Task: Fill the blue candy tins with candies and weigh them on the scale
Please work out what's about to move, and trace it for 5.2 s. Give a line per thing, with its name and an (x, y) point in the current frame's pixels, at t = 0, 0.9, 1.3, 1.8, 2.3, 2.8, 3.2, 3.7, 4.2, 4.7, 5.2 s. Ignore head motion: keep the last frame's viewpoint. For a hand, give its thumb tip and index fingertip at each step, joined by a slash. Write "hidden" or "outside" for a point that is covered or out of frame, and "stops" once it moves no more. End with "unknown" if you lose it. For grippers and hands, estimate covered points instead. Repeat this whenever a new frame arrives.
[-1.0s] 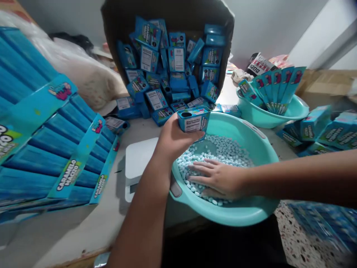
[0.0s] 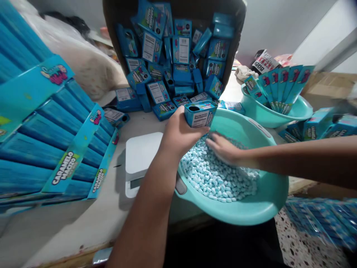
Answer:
blue candy tin: (200, 115) (200, 117) (199, 116) (208, 133) (208, 136) (208, 136) (208, 137) (210, 138) (208, 134) (208, 127) (203, 126)
handful of light blue candies: hidden hidden (214, 146) (233, 104) (225, 112) (225, 113) (224, 114) (229, 103) hidden hidden hidden
left hand: (210, 128)/(198, 117) (208, 130)/(198, 116) (208, 128)/(198, 116) (210, 145)/(207, 136) (212, 148)/(209, 139) (212, 148)/(208, 140) (212, 148)/(209, 140) (212, 150)/(209, 141) (211, 147)/(207, 133) (212, 140)/(207, 127) (211, 138)/(204, 125)

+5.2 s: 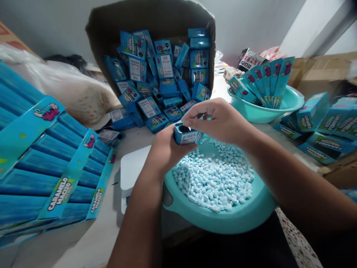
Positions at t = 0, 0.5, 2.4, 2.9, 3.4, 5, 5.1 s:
blue candy tin: (187, 135) (122, 131) (132, 151) stops
left hand: (197, 145)/(189, 133) (140, 137)/(116, 127) outside/(46, 160) unknown
right hand: (185, 123)/(187, 126) (195, 202)/(199, 209) (210, 153)/(209, 158) (211, 166)/(210, 166) (223, 185)/(222, 184) (234, 198)/(229, 199) (232, 181)/(222, 184)

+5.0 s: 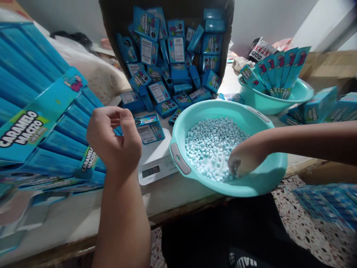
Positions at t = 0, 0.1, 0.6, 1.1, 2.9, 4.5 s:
blue candy tin: (148, 130) (148, 130) (148, 130) (148, 130) (178, 106) (150, 129)
left hand: (126, 114)/(128, 113) (128, 115)/(129, 113) (123, 114)/(122, 109) (126, 114)/(125, 110) (175, 117)/(175, 94) (152, 130)/(138, 114)
right hand: (241, 174)/(235, 177) (240, 161)/(228, 165) (225, 164)/(216, 169) (214, 131)/(206, 129) unknown

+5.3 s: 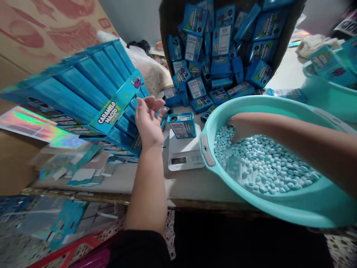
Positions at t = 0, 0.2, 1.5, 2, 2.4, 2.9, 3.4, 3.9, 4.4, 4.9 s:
blue candy tin: (182, 125) (182, 125) (206, 112) (209, 115) (205, 116) (181, 114) (181, 129) stops
left hand: (136, 97)/(155, 98) (136, 95)/(155, 98) (205, 127)/(210, 117) (206, 128)/(211, 120) (201, 127)/(209, 119) (187, 119)/(178, 111) (174, 106)/(164, 97) (158, 96)/(160, 102) (160, 98)/(161, 103) (160, 99)/(164, 104)

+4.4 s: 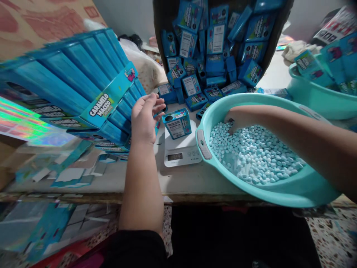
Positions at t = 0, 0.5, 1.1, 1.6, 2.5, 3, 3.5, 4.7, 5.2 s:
left hand: (156, 94)/(158, 98) (156, 94)/(160, 100) (155, 98)/(161, 104) (158, 96)/(161, 104) (145, 146)/(148, 141) (157, 164)/(162, 162) (188, 101)/(187, 84) (170, 91)/(171, 93) (176, 113)/(171, 110)
right hand: (230, 133)/(226, 126) (219, 112)/(217, 111) (167, 119)/(161, 118) (171, 118)/(168, 118) unknown

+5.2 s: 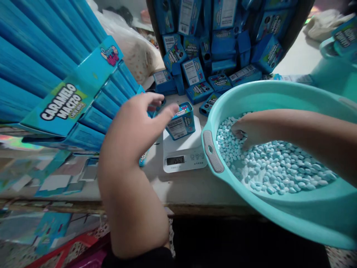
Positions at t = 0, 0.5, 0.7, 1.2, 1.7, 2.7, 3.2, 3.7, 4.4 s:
blue candy tin: (180, 122) (212, 104) (199, 87) (199, 96) (198, 104) (193, 106) (179, 117) stops
left hand: (175, 108)/(169, 104) (201, 113)/(210, 90) (201, 110)/(217, 91) (206, 113)/(222, 101) (195, 113)/(198, 90) (186, 114)/(190, 97) (178, 126)/(174, 109) (166, 93)/(151, 84) (175, 98)/(161, 93)

